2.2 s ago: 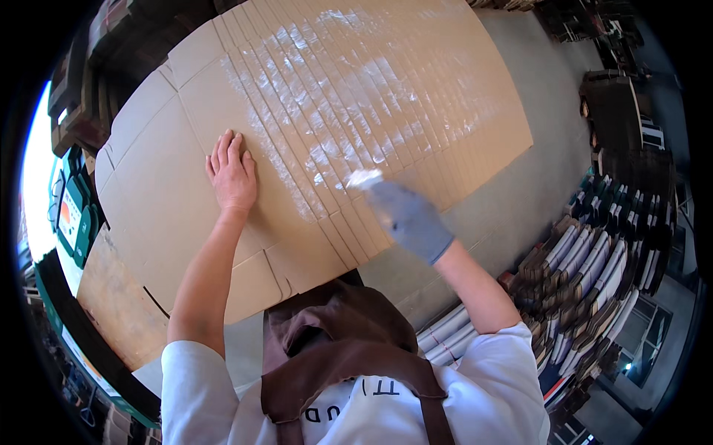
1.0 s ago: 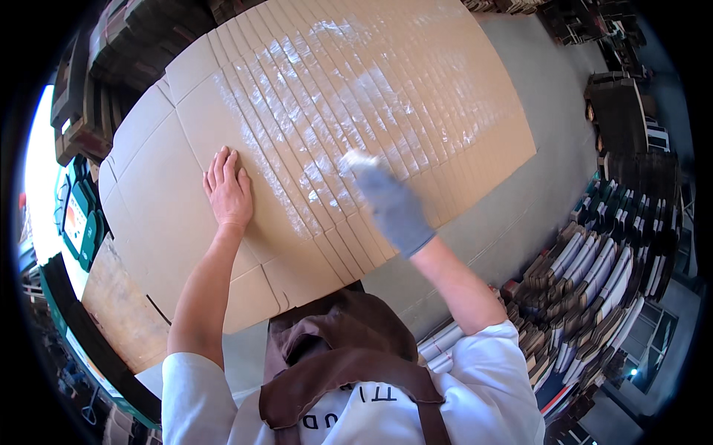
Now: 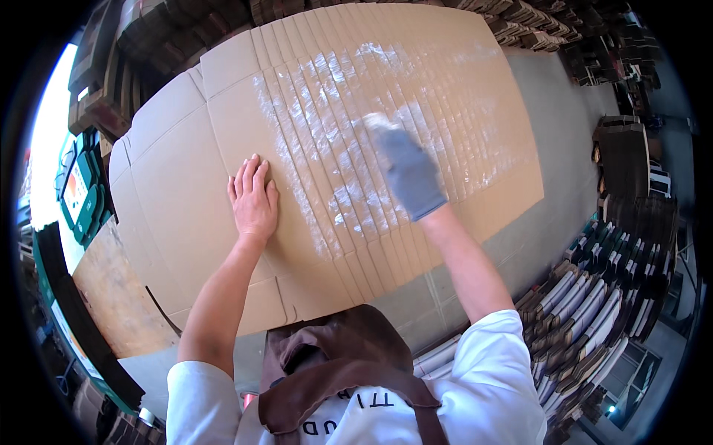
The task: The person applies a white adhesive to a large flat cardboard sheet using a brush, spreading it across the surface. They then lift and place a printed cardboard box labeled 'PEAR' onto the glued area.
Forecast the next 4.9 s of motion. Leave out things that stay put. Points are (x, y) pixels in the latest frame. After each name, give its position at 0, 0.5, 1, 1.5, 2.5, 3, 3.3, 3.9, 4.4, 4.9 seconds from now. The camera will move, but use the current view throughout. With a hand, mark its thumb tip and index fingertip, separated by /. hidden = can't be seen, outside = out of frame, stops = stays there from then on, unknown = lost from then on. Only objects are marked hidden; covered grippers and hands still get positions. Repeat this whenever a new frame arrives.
glue brush with wooden handle: (378, 127) (405, 122) (406, 91) (375, 115) (399, 122) (369, 198) (461, 235) (406, 281) stops
left hand: (270, 184)/(264, 164) (272, 187)/(266, 167) (275, 185)/(269, 164) (277, 181)/(272, 161) (275, 183)/(270, 163) (272, 180)/(265, 160) (271, 179)/(264, 160) (317, 130)/(329, 124) (327, 114)/(341, 116) (326, 111)/(341, 114)
right hand: (390, 153)/(380, 137) (408, 138)/(404, 127) (399, 112)/(393, 100) (378, 129)/(374, 118) (397, 145)/(391, 130) (376, 225)/(374, 213) (477, 222)/(470, 218) (404, 257)/(394, 243) (405, 259)/(393, 242) (406, 256)/(394, 236)

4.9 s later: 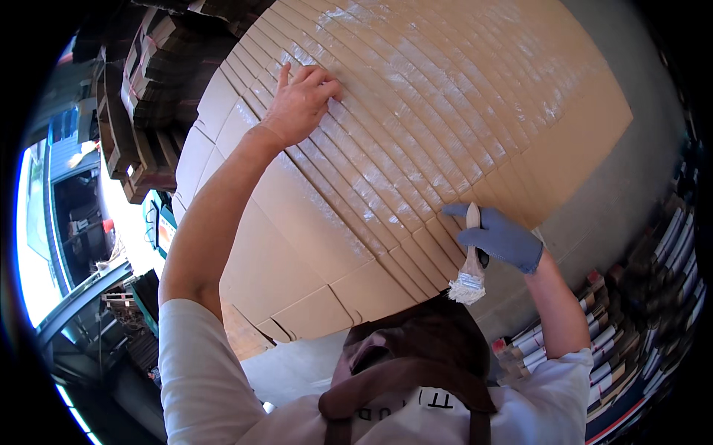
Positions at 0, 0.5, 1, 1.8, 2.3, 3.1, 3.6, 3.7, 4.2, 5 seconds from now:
glue brush with wooden handle: (471, 265) (471, 262) (471, 262) (471, 262) (471, 261) (472, 216) (332, 50) (301, 63) (314, 33) outside
left hand: (317, 101)/(333, 97) (316, 103)/(332, 98) (314, 104)/(332, 100) (313, 103)/(332, 100) (312, 104)/(331, 101) (280, 189)/(263, 169) (308, 183)/(290, 161) stops
right hand: (461, 238)/(448, 213) (461, 238)/(449, 212) (461, 238)/(449, 211) (462, 238)/(448, 212) (463, 237)/(449, 212) (488, 214)/(481, 194) (345, 64)/(331, 54) (322, 83)/(305, 72) (324, 46)/(317, 38) (360, 6)/outside

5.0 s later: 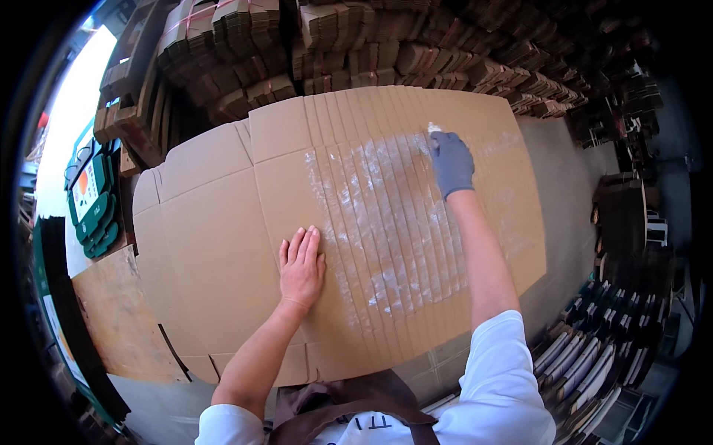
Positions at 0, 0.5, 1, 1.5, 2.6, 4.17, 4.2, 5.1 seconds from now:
glue brush with wooden handle: (433, 133) (402, 148) (364, 154) (315, 165) (353, 176) (462, 148) (454, 148) (461, 151)
right hand: (435, 147)/(436, 138) (394, 141)/(394, 144) (377, 139)/(377, 147) (328, 186)/(325, 174) (363, 206)/(354, 189) (450, 161)/(450, 155) (450, 162)/(451, 156) (469, 165)/(468, 158)

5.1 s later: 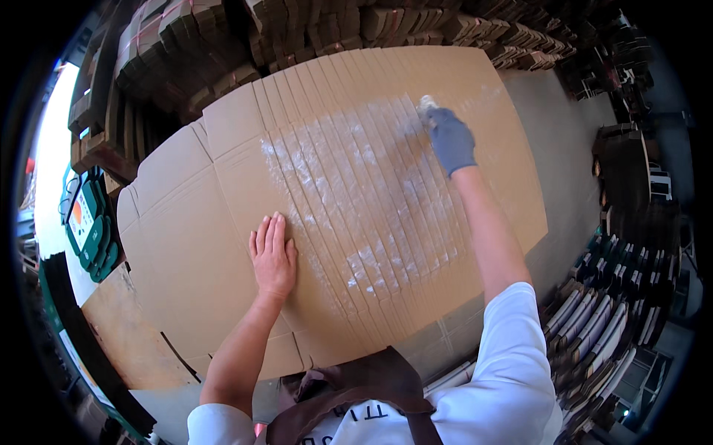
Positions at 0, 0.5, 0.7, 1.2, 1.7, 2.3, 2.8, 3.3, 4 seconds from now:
glue brush with wooden handle: (429, 108) (407, 154) (439, 129) (398, 191) (403, 240) (405, 285) (380, 296) (385, 295) (483, 237)
left hand: (289, 245)/(280, 220) (286, 241)/(277, 217) (287, 241)/(278, 216) (285, 239)/(276, 215) (288, 232)/(279, 208) (288, 231)/(281, 207) (289, 230)/(280, 206) (285, 231)/(277, 206) (277, 233)/(272, 209)
right hand: (440, 122)/(438, 115) (417, 172)/(415, 162) (437, 154)/(432, 140) (419, 208)/(406, 191) (410, 269)/(402, 252) (396, 306)/(396, 298) (377, 327)/(375, 317) (382, 321)/(380, 316) (477, 247)/(479, 238)

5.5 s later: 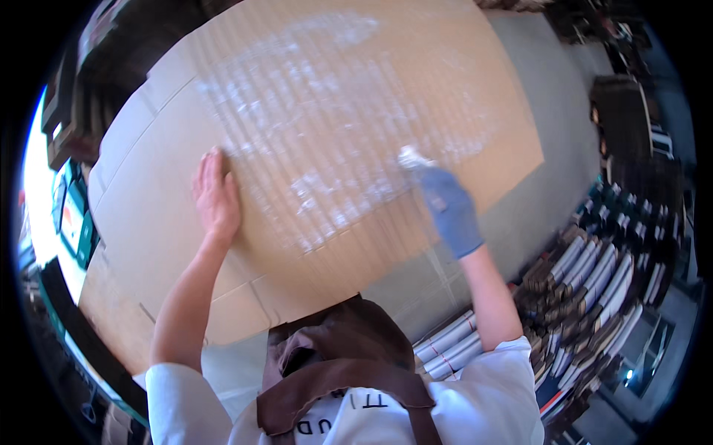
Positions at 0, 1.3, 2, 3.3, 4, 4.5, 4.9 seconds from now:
glue brush with wooden handle: (416, 164) (261, 118) (310, 186) (297, 204) (303, 218) (269, 220) (261, 161)
left hand: (229, 173)/(218, 147) (240, 169)/(229, 144) (243, 170)/(232, 145) unknown
right hand: (432, 189)/(428, 176) (272, 140)/(262, 128) (325, 197)/(320, 186) (304, 220)/(302, 212) (309, 224)/(310, 214) (282, 237)/(280, 230) (274, 149)/(277, 143)

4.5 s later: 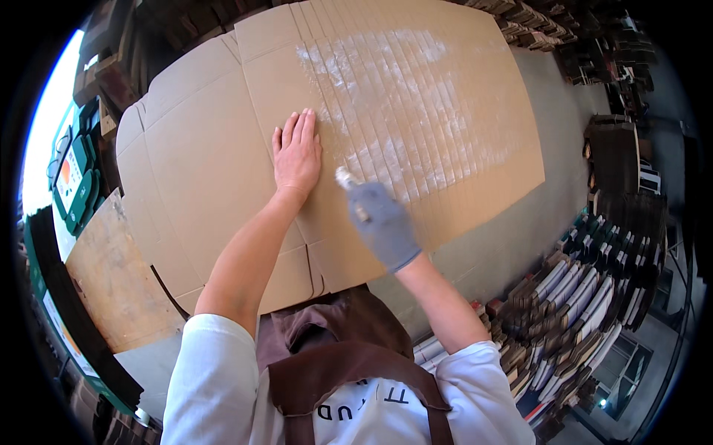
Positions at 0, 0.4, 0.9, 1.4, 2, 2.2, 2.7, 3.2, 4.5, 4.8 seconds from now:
glue brush with wooden handle: (350, 186) (351, 133) (350, 57) (350, 42) (354, 41) (326, 51) (351, 66) (459, 44) (386, 105) (449, 81)
left hand: (317, 142)/(311, 116) (314, 144)/(309, 117) (315, 145)/(313, 132) (320, 145)/(317, 133) (320, 145)/(317, 135) (319, 147)/(315, 135) (306, 154)/(305, 140) stops
right hand: (359, 203)/(359, 196) (367, 126)/(368, 122) (345, 54)/(348, 59) (349, 27)/(351, 34) (356, 29)/(357, 34) (340, 71)/(327, 55) (376, 86)/(361, 70) (460, 52)/(457, 41) (415, 117)/(402, 100) (452, 100)/(447, 80)

